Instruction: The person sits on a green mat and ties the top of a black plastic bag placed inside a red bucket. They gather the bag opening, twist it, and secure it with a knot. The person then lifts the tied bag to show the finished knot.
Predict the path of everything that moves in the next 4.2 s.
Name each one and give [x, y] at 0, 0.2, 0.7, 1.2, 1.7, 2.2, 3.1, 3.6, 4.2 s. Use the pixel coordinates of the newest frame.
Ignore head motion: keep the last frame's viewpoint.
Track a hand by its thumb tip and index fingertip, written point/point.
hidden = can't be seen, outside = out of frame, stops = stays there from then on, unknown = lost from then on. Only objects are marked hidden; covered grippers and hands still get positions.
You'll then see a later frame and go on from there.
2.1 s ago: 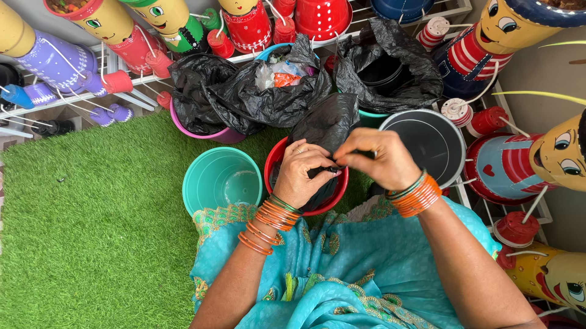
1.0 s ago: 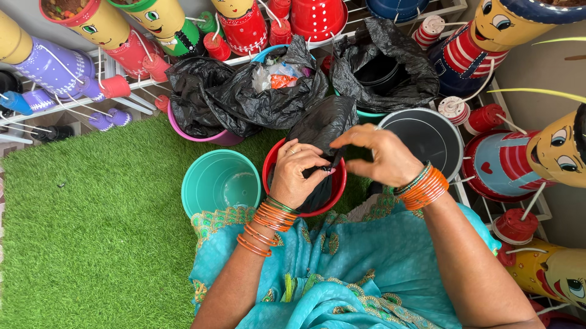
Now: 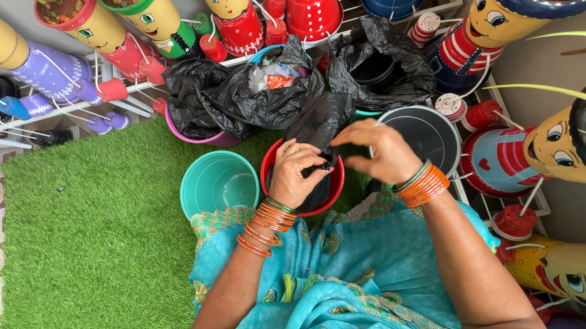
black plastic bag: [320, 137] [321, 137] [318, 136] [323, 136] [320, 133] [320, 137] [316, 139] [308, 142] [308, 143]
left hand: [327, 170]/[323, 165] [326, 170]/[322, 165] [330, 170]/[324, 166] [328, 166]/[322, 162] [330, 166]/[326, 161] [323, 163]/[318, 160] [318, 159]/[310, 159] [310, 158]/[302, 162] [308, 162]/[301, 155]
right hand: [349, 166]/[335, 146] [337, 166]/[334, 157] [333, 167]/[331, 162] [338, 161]/[337, 153] [331, 163]/[332, 157] [334, 156]/[333, 150] [320, 168]/[313, 152] [312, 168]/[306, 160] [312, 164]/[308, 167]

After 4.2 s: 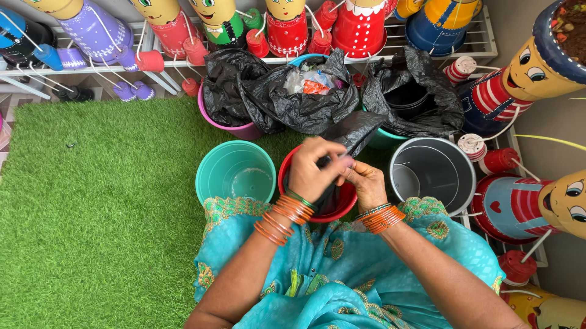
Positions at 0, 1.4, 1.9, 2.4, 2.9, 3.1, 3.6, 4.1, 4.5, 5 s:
black plastic bag: [346, 146] [331, 148] [321, 161] [292, 146] [298, 142] [299, 142] [302, 140] [304, 140] [307, 138] [311, 138]
left hand: [347, 163]/[341, 155] [345, 169]/[345, 163] [318, 160]/[313, 152] [336, 152]/[333, 149] [337, 152]/[328, 152] [336, 151]/[331, 154] [329, 157]/[328, 152] [332, 158]/[322, 156] [326, 155]/[322, 152] [331, 159]/[328, 155]
right hand: [342, 168]/[338, 170] [353, 178]/[351, 182] [351, 154]/[349, 159] [346, 155]/[343, 162] [342, 166]/[336, 165] [341, 164]/[338, 166] [337, 162]/[335, 166] [335, 172]/[335, 168] stops

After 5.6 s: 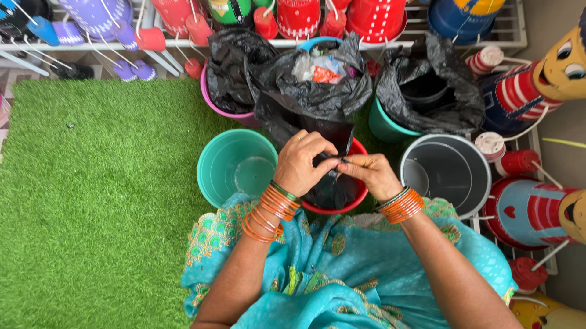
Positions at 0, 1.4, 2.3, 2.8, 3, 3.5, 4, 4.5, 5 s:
black plastic bag: [319, 135] [319, 136] [320, 135] [324, 135] [323, 135] [323, 135] [329, 132] stops
left hand: [337, 160]/[330, 153] [333, 163]/[332, 159] [326, 160]/[327, 155] [334, 159]/[321, 153] [336, 160]/[333, 157] [346, 172]/[341, 155] [342, 163]/[342, 155] [338, 159]/[335, 153] [339, 165]/[334, 159]
right hand: [343, 167]/[337, 165] [343, 167]/[339, 162] [343, 168]/[340, 162] [344, 167]/[339, 161] [342, 167]/[340, 162] [357, 147]/[347, 158] [370, 139]/[336, 156] [348, 161]/[346, 151] [346, 159]/[345, 155]

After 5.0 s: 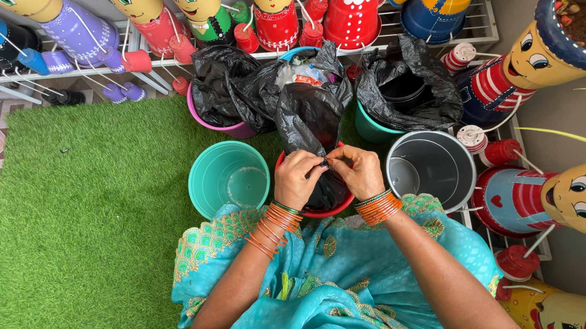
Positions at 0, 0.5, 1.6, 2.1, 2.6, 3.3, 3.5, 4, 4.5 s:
black plastic bag: [313, 139] [328, 155] [340, 166] [334, 163] [332, 153] stops
left hand: [324, 167]/[319, 161] [325, 166]/[320, 163] [328, 176]/[324, 172] [321, 173]/[319, 169] [325, 175]/[323, 171] stops
right hand: [331, 160]/[330, 157] [358, 185]/[352, 182] [316, 225]/[323, 206] [347, 182]/[344, 165] [350, 159]/[349, 147] [339, 173]/[337, 166] [338, 173]/[338, 167] [345, 172]/[342, 157] [339, 173]/[337, 167]

